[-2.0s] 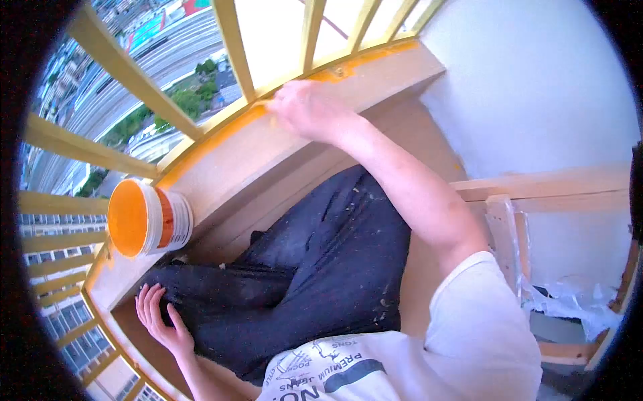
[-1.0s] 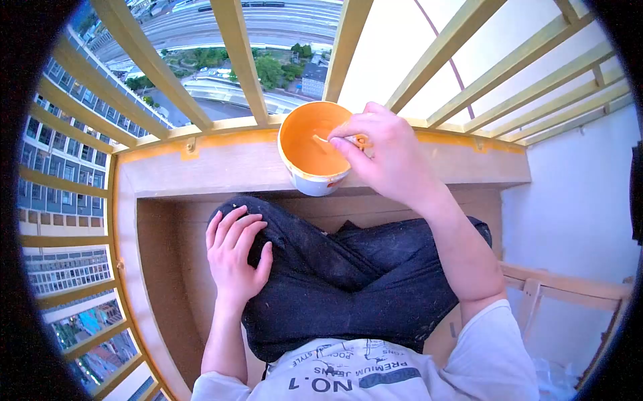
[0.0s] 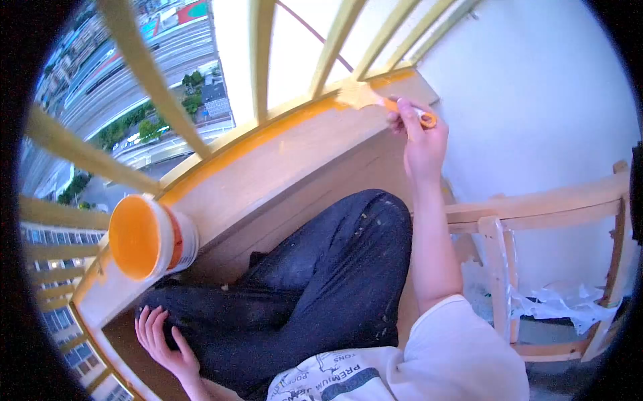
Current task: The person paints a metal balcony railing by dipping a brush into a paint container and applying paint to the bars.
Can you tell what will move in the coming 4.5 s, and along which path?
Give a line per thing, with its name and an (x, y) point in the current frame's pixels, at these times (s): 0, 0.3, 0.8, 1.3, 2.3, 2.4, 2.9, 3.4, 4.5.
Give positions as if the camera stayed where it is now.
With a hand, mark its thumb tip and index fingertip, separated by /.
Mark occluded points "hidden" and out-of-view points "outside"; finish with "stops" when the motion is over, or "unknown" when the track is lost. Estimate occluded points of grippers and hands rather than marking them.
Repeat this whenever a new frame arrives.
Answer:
orange paintbrush: (384, 101) (378, 98) (381, 94) (370, 103) (373, 87) (376, 79) (365, 79) (359, 81) (353, 88)
left hand: (174, 328)/(163, 316) (184, 315)/(172, 303) (185, 312)/(173, 301) unknown
right hand: (397, 104)/(387, 100) (387, 99)/(382, 97) (386, 93)/(383, 94) (373, 105)/(372, 100) (378, 81)/(375, 80) (376, 75)/(373, 75) (362, 79)/(361, 77) (360, 83)/(360, 81) (356, 84)/(356, 86)

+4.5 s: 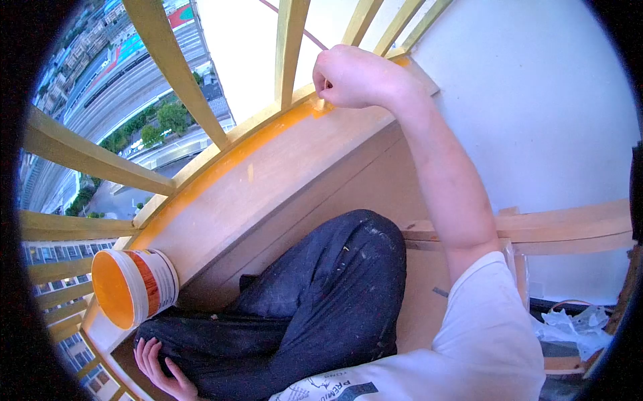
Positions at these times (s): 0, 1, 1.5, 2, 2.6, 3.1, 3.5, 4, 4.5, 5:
orange paintbrush: (323, 92) (332, 103) (333, 101) (324, 96) (306, 108) (263, 152) (167, 248) (105, 281) (83, 275) (195, 186)
right hand: (327, 86)/(328, 89) (335, 99)/(333, 95) (334, 99)/(330, 92) (323, 108)/(315, 100) (324, 112)/(314, 106) (283, 137)/(275, 131) (168, 246)/(170, 230) (97, 280)/(100, 269) (70, 268)/(77, 259) (179, 197)/(186, 183)

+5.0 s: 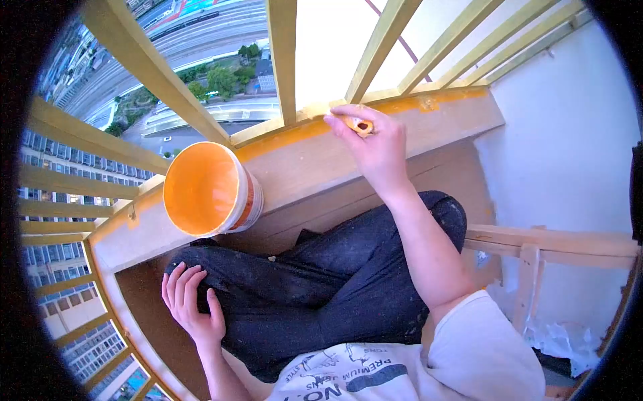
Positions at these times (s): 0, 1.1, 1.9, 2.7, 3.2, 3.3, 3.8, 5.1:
orange paintbrush: (349, 119) (354, 117) (292, 136) (269, 140) (300, 139) (326, 124) (207, 185) (426, 106)
right hand: (331, 122)/(337, 114) (350, 109)/(352, 116) (293, 137)/(296, 139) (268, 139)/(271, 140) (291, 124)/(300, 135) (315, 112)/(312, 129) (177, 179)/(206, 175) (424, 93)/(419, 105)

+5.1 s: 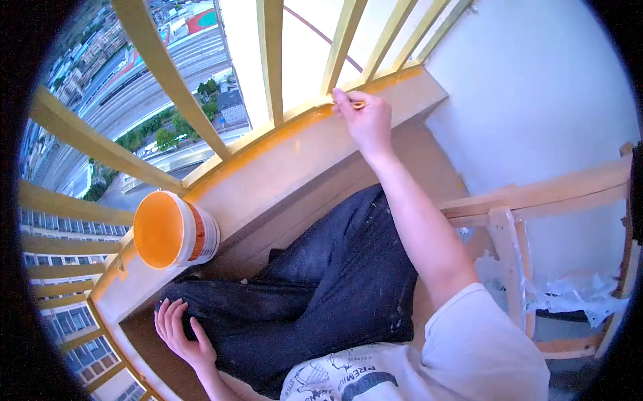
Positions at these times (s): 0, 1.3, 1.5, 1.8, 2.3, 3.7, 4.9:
orange paintbrush: (342, 105) (330, 108) (319, 120) (348, 95) (343, 99) (430, 74) (531, 24)
right hand: (334, 94)/(337, 106) (324, 120)/(332, 123) (326, 124)/(330, 119) (342, 102)/(339, 97) (348, 107)/(345, 104) (430, 76)/(428, 76) (537, 51)/(530, 33)

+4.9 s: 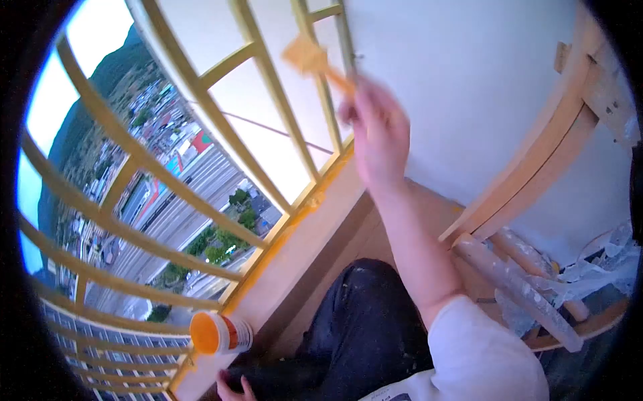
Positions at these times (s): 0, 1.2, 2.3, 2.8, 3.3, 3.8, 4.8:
orange paintbrush: (334, 76) (282, 255) (233, 271) (191, 309) (185, 316) (161, 316) (153, 355)
white tub of orange paint: (220, 334) (261, 282) (268, 270) stops
left hand: (242, 375)/(226, 369) (282, 306)/(245, 291) (304, 351)/(295, 346) (304, 352)/(296, 346) (305, 351)/(296, 346) (303, 352)/(295, 346) (306, 348)/(298, 342)
right hand: (356, 97)/(344, 83) (291, 256)/(287, 254) (231, 272)/(230, 266) (202, 315)/(193, 312) (194, 319)/(189, 318) (173, 327)/(170, 324) (154, 353)/(144, 355)

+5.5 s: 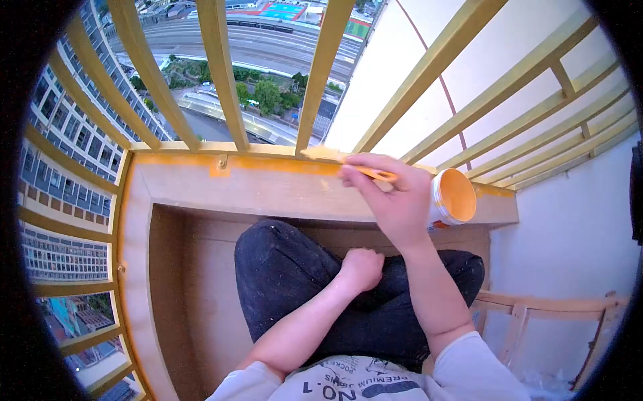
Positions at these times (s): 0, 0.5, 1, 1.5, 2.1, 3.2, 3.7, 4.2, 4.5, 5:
orange paintbrush: (347, 163) (335, 122) (323, 136) (327, 128) (338, 163) (239, 131) (231, 156) (222, 153) (386, 11) (461, 290)
left hand: (378, 274)/(373, 263) (378, 275)/(374, 264) (379, 273)/(373, 263) (379, 273)/(373, 263) (380, 270)/(375, 263) (382, 262)/(385, 258) (384, 246)/(392, 242) (387, 258)/(388, 254) (372, 267)/(372, 265) (377, 271)/(365, 262)
right hand: (358, 164)/(357, 150) (334, 140)/(335, 132) (334, 149)/(321, 134) (352, 131)/(349, 115) (335, 164)/(335, 160) (249, 152)/(242, 144) (250, 170)/(229, 161) (237, 156)/(226, 152) (354, 118)/(334, 71) (453, 311)/(458, 299)

